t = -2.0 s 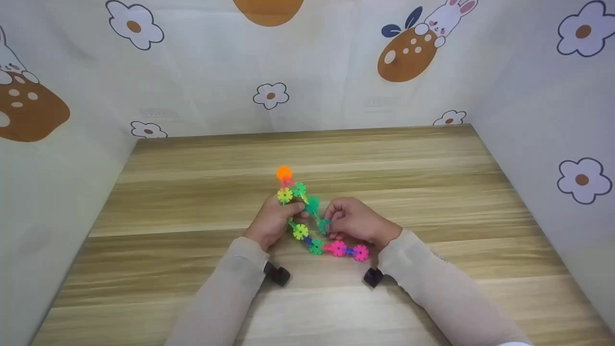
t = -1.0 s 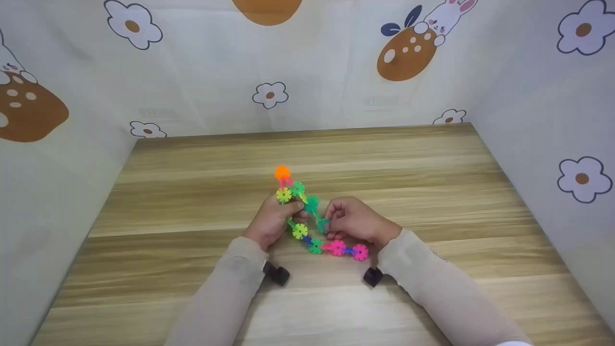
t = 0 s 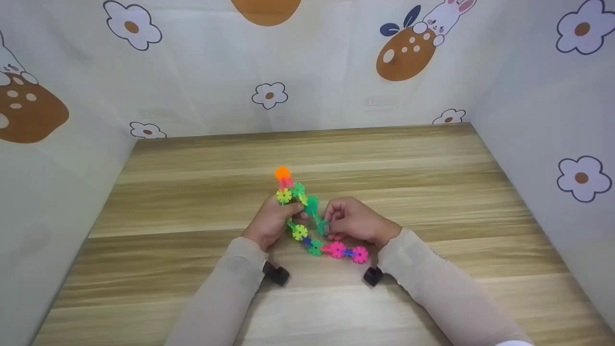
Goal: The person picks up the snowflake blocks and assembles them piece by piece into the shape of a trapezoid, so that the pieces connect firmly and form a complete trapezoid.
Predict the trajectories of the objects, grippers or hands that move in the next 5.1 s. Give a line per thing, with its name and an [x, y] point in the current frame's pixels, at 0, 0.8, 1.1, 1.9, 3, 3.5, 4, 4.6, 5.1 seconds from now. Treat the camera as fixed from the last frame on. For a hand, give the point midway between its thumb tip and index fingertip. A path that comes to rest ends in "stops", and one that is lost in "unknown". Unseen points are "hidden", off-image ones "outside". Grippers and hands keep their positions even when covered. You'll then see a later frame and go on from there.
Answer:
green snowflake block: hidden hidden [324, 224] [324, 223] [339, 217] [336, 220] [334, 220] stops
right hand: [323, 230] [323, 230] [321, 229] [319, 222] [334, 224] [332, 220] [332, 220] [330, 221] [324, 227]

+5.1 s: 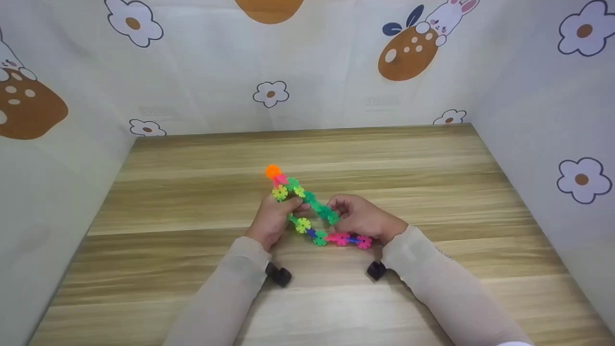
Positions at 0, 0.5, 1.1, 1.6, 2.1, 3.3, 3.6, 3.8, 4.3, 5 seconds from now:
multicolored snowflake block assembly: [308, 213] [307, 212] [306, 212] [308, 212] [307, 212] [306, 201] stops
green snowflake block: [332, 217] [330, 215] [331, 214] [332, 217] [332, 216] [333, 198] stops
right hand: [325, 227] [320, 220] [320, 213] [321, 217] [321, 216] [344, 203] stops

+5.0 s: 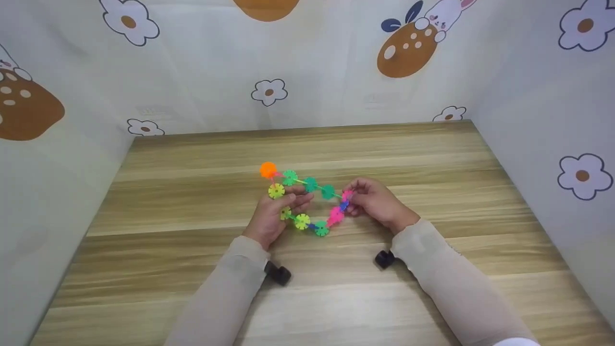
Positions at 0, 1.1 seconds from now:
left hand: [297, 195] [308, 201]

